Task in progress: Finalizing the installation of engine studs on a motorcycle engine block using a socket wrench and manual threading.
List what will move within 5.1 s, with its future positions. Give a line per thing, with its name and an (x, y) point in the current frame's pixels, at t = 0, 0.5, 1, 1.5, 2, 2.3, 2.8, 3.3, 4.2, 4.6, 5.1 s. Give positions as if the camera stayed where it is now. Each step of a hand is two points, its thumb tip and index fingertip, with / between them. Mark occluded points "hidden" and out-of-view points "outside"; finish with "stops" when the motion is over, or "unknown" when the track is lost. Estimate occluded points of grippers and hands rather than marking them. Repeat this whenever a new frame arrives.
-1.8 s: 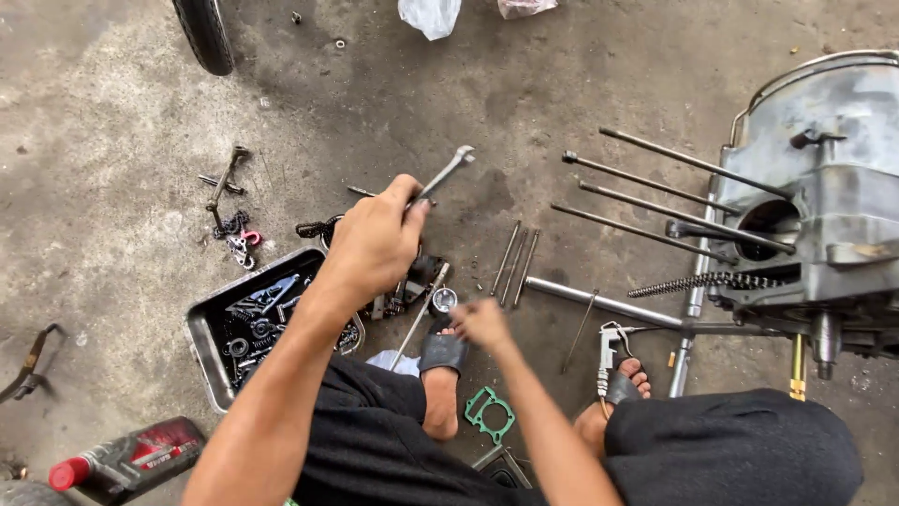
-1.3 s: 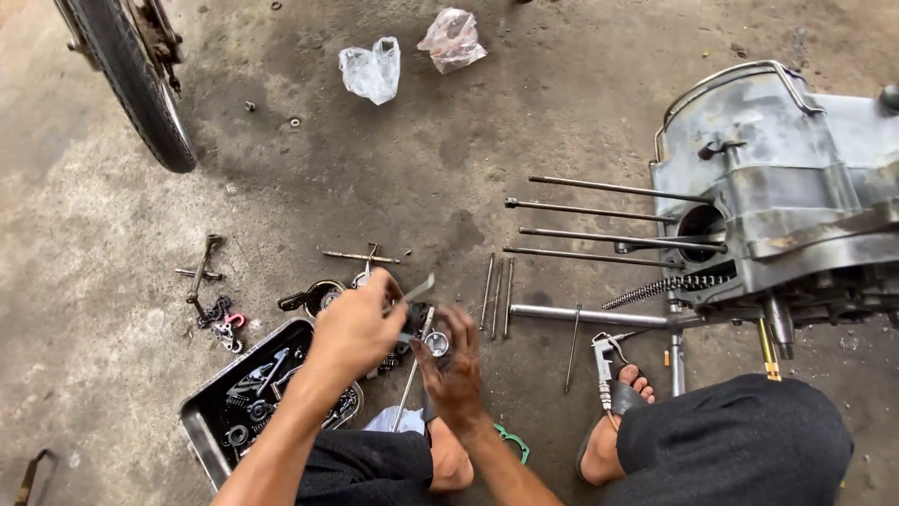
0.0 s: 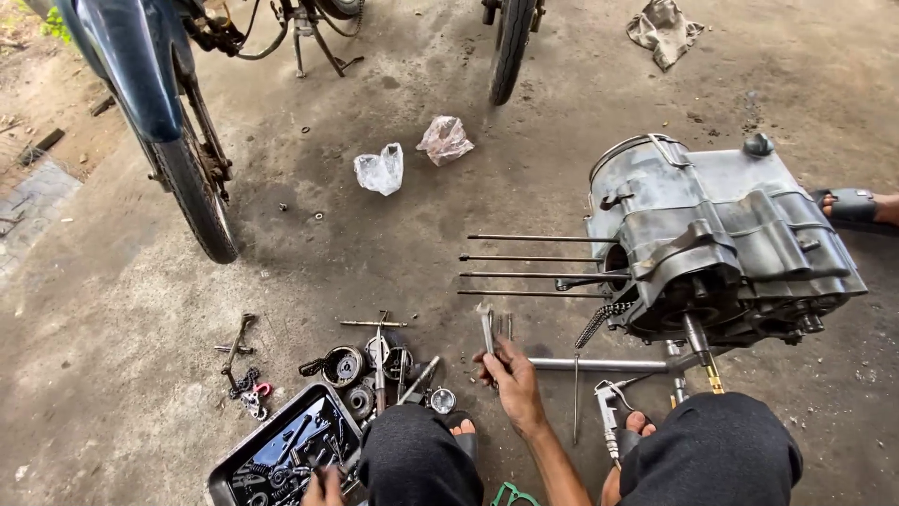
silver combination wrench: (487, 335) (472, 291) (460, 278) (461, 276) (463, 273) (463, 271) (463, 271) (469, 268) (546, 418) (535, 429) (502, 460)
long T-handle socket wrench: (413, 388) (289, 287) (304, 276) (314, 263) (329, 257) (322, 259) (321, 245) (325, 246) (442, 385) (464, 423) (454, 417)
left hand: (333, 468)/(338, 470) (143, 296)/(174, 311) (156, 265)/(177, 279) (159, 241)/(189, 250) (173, 224)/(203, 232) (145, 249)/(184, 252) (144, 231)/(188, 222) (139, 226)/(181, 233) (355, 387)/(365, 401) outside (415, 289)/(414, 260)
right hand: (487, 359)/(487, 329) (471, 308)/(466, 298) (461, 308)/(458, 294) (463, 308)/(456, 303) (463, 304)/(463, 284) (462, 303)/(460, 287) (461, 299)/(454, 291) (463, 290)/(461, 281) (541, 421)/(548, 421) (497, 323)/(501, 299) (464, 260)/(463, 245)

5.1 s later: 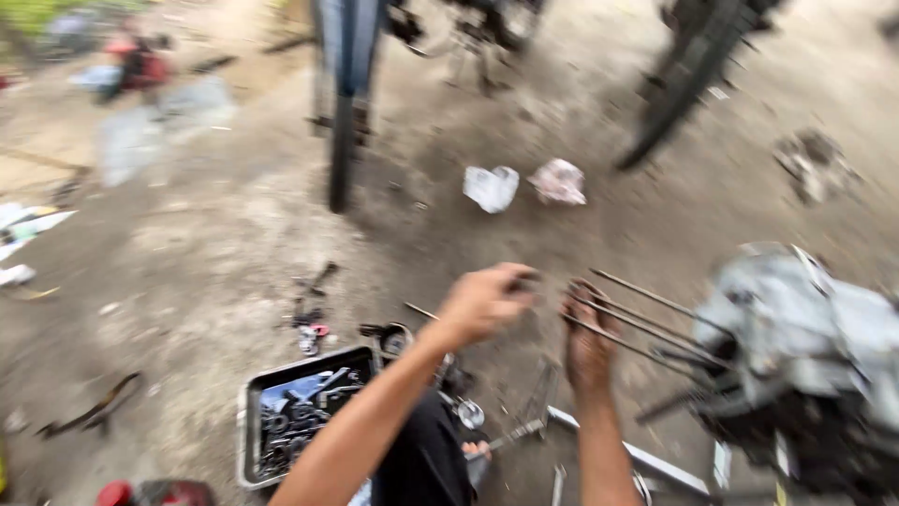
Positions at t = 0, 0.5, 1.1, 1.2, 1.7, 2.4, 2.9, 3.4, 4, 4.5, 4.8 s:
left hand: (535, 302)/(538, 278) (581, 274)/(560, 299) (583, 274)/(562, 301) (584, 268)/(563, 301) (587, 276)/(587, 270) (591, 269)/(589, 271) (583, 273)/(584, 272) (586, 254)/(583, 267) (579, 287)/(577, 279) (581, 289)/(573, 285) (584, 280)/(577, 283)
right hand: (577, 297)/(581, 284) (591, 299)/(597, 293) stops

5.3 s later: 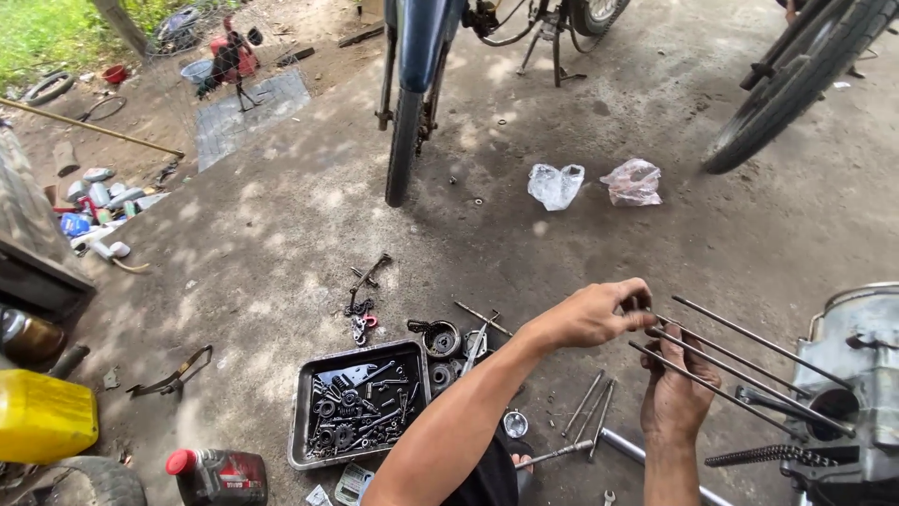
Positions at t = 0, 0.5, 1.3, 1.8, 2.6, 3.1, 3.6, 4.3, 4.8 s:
thin loose engine stud: hidden hidden outside outside (658, 493) (630, 403) (593, 331) (620, 500) (620, 500)
left hand: (656, 322)/(646, 316) (667, 308)/(646, 327) (670, 296)/(638, 338) (621, 284)/(613, 311) (586, 430)/(583, 428) (580, 368)/(563, 370) (550, 311)/(553, 302) (551, 330)/(557, 317) (549, 323)/(545, 315)
right hand: (669, 329)/(663, 329) (673, 338)/(669, 332) (578, 466)/(579, 469) (580, 467)/(580, 469) (645, 497)/(658, 501) (605, 398)/(604, 396) (611, 333)/(600, 327) (577, 433)/(583, 430) (591, 428)/(593, 423)

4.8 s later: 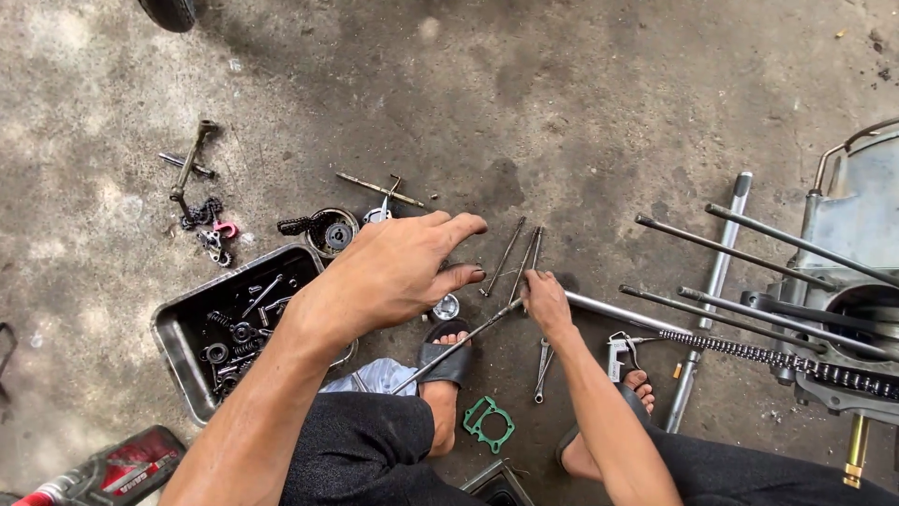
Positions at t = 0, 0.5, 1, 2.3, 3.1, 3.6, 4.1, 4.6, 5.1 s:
left hand: (481, 266)/(470, 242) (485, 279)/(494, 239) (503, 280)/(503, 233) (727, 241)/(703, 265) (755, 236)/(728, 207) (763, 239)/(701, 241) (744, 212)/(675, 245) (520, 212)/(526, 223) (682, 190)/(670, 189)
right hand: (525, 288)/(526, 282) (522, 293)/(519, 295) (530, 292)/(519, 294) (664, 459)/(675, 440) outside (773, 285)/(799, 257) (765, 269)/(781, 262) (867, 362)/(786, 319) (836, 225)/(850, 192)

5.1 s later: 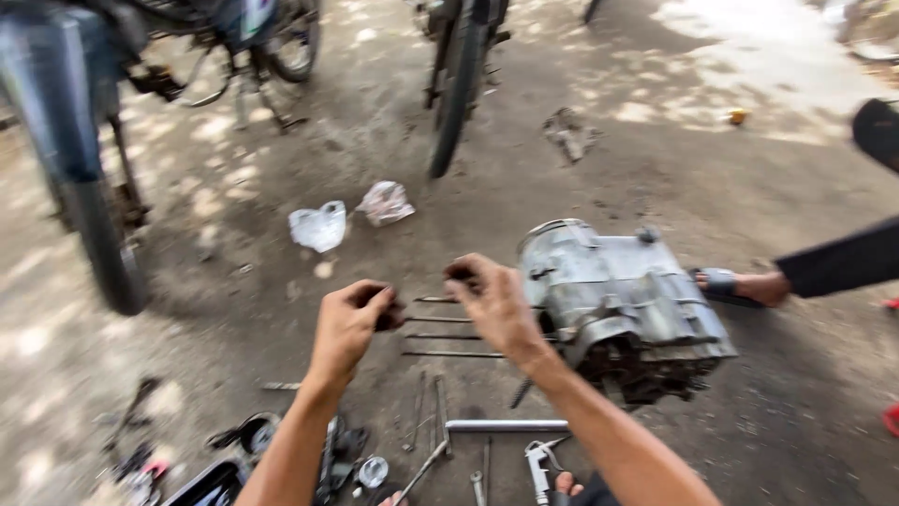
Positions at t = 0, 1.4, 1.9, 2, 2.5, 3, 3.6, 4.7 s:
left hand: (393, 289)/(397, 292) (419, 303)/(418, 281) (421, 303)/(427, 298) (426, 294)/(424, 290) (428, 302)/(427, 305) (433, 311)/(436, 303) (418, 309)/(421, 280) (430, 313)/(436, 304)
right hand: (447, 282)/(445, 269) (448, 288)/(444, 280) (450, 294)/(449, 283) (450, 292)/(449, 283) (449, 295)/(446, 285) (451, 297)/(450, 285) (459, 287)/(463, 280) (456, 293)/(452, 282)

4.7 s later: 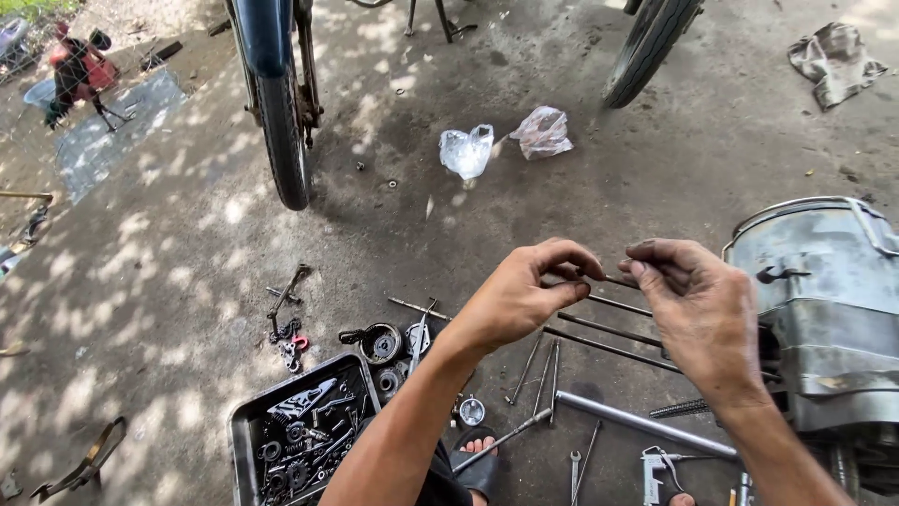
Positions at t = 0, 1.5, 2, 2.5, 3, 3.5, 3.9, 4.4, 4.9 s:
small dark nut: hidden hidden hidden (623, 262) (565, 254) (579, 271) (582, 270) stops
left hand: (589, 289)/(603, 281) (603, 286)/(606, 272) (621, 300)/(614, 241) (612, 273)/(628, 255) (563, 260)/(573, 251) (580, 267)/(573, 269) (582, 263)/(575, 265) (580, 258)/(580, 272) (588, 267)/(586, 264)
right hand: (631, 271)/(628, 254) (661, 255)/(646, 244) (645, 259)/(649, 247) (625, 263)/(639, 231) (625, 262)/(633, 214) (603, 287)/(596, 268) stops

